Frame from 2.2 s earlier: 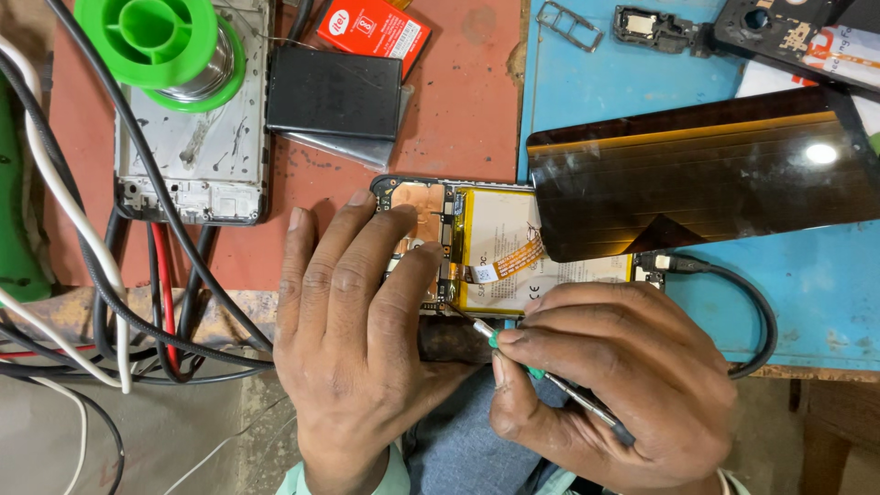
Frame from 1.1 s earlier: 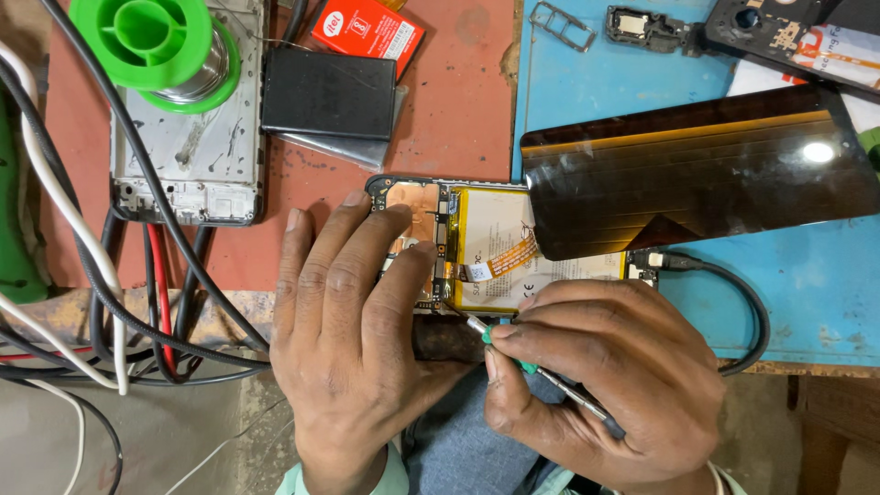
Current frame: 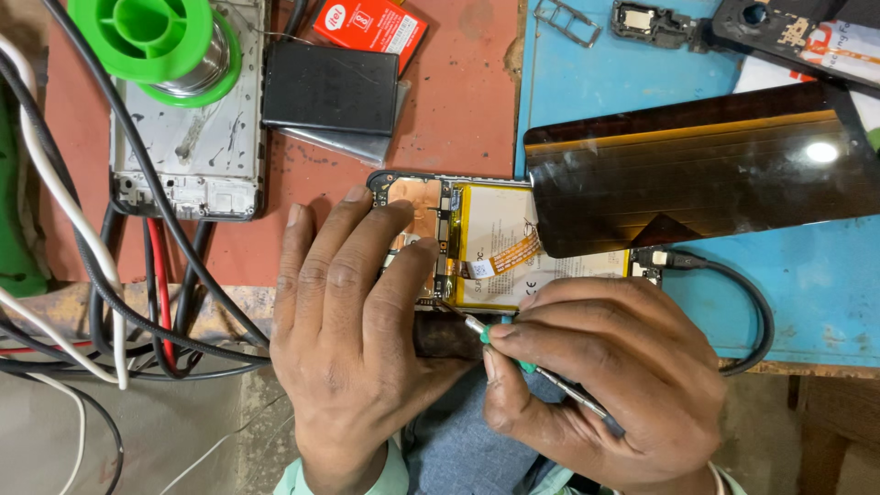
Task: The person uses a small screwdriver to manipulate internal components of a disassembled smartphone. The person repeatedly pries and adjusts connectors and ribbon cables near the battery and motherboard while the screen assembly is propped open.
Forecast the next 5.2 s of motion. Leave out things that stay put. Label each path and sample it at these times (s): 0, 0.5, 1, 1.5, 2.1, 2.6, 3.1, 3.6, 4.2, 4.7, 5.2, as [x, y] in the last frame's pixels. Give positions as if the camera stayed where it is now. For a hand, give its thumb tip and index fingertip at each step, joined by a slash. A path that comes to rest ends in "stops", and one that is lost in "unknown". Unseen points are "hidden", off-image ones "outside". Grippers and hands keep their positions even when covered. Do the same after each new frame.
small screwdriver with green grip: [529, 367] [530, 364] [527, 361] [537, 367] [545, 372] [544, 371] [549, 373] [547, 367] [546, 363] [551, 356] [539, 312]
left hand: [486, 303]/[418, 236] [473, 300]/[420, 238] [487, 301]/[420, 238] [492, 304]/[422, 238] [483, 312]/[423, 239] [493, 317]/[425, 239] [470, 336]/[429, 241] [463, 323]/[429, 240] [472, 311]/[431, 240] [515, 290]/[443, 232] [492, 310]/[430, 239]
right hand: [480, 342]/[509, 321] [484, 339]/[510, 319] [486, 339]/[512, 315] [490, 341]/[521, 322] [499, 343]/[527, 323] [496, 340]/[528, 323] [495, 352]/[530, 326] [498, 344]/[529, 323] [498, 335]/[531, 321] [505, 334]/[539, 323] [538, 315]/[578, 326]

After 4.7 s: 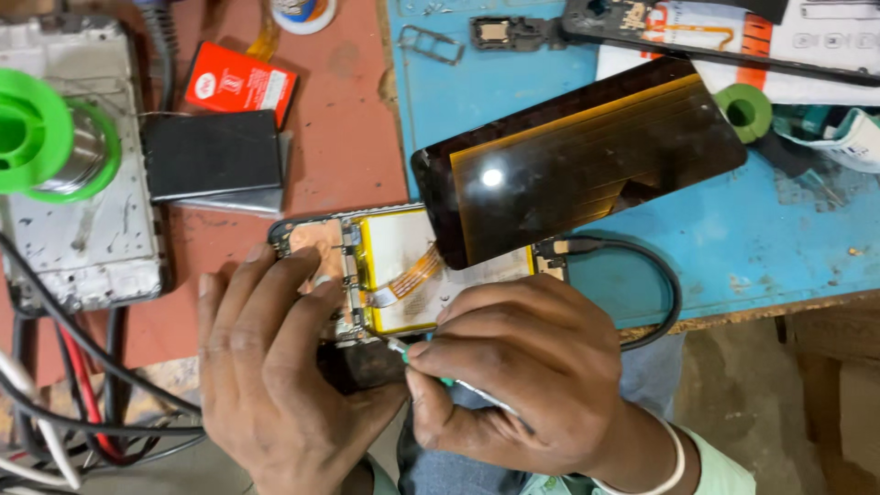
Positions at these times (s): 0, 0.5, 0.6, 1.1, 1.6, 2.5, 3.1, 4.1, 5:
small screwdriver with green grip: [448, 380] [424, 342] [423, 340] [423, 339] [424, 339] [417, 346] outside [831, 211] [836, 224]
left hand: [423, 316]/[322, 283] [419, 334]/[323, 288] [415, 331]/[319, 288] [426, 330]/[328, 283] [432, 320]/[332, 280] [433, 314]/[335, 281] [454, 308]/[332, 278] [439, 342]/[335, 289] [434, 329]/[337, 304]
right hand: [407, 366]/[428, 351] [431, 342]/[459, 349] [431, 344]/[460, 351] [430, 347]/[457, 349] [435, 349]/[457, 349] [444, 366]/[469, 356] outside/[755, 348] [666, 258]/[760, 264] [682, 273]/[741, 269]

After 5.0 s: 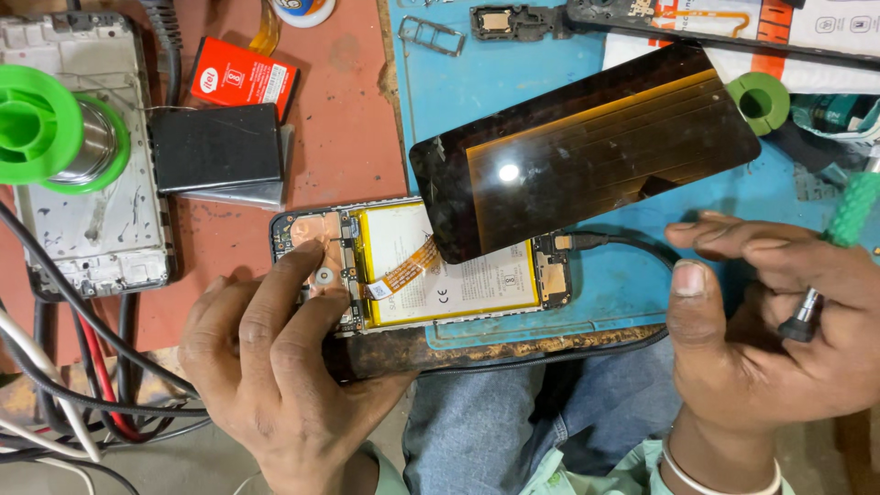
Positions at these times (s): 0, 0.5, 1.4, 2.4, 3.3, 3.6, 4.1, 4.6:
small screwdriver with green grip: [853, 213] [836, 210] [825, 289] [825, 254] [826, 199] [817, 195] [819, 189] [820, 184]
right hand: [687, 266]/[750, 262] [684, 256]/[745, 244] [855, 368]/[865, 279] [843, 269]/[826, 254] [754, 209]/[801, 211] [734, 217]/[808, 208] [762, 214]/[809, 202] [760, 213]/[793, 214]

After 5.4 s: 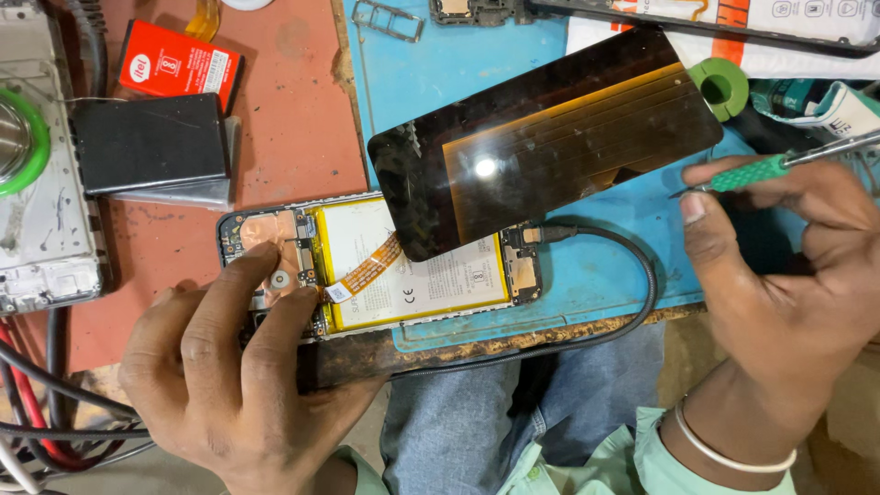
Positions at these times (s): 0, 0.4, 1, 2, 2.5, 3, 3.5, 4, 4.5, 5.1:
small screwdriver with green grip: [781, 164] [783, 164] [783, 176] [798, 173] [793, 173] [793, 171] [797, 171] [843, 170] [821, 194] [770, 229]
left hand: [395, 319]/[294, 289] [393, 310]/[297, 286] [400, 317]/[297, 286] [390, 339]/[296, 288] [395, 308]/[298, 284] [397, 319]/[300, 284] [396, 309]/[299, 286] [399, 316]/[300, 285] [394, 309]/[300, 286] [397, 308]/[299, 287]
right hand: [694, 203]/[728, 206] [688, 203]/[727, 196] [729, 200]/[768, 189] [737, 211]/[775, 199] [728, 209]/[775, 199] [728, 209]/[775, 192] [734, 212]/[780, 188] [783, 205]/[798, 184] [780, 213]/[794, 188] [745, 239]/[781, 259]

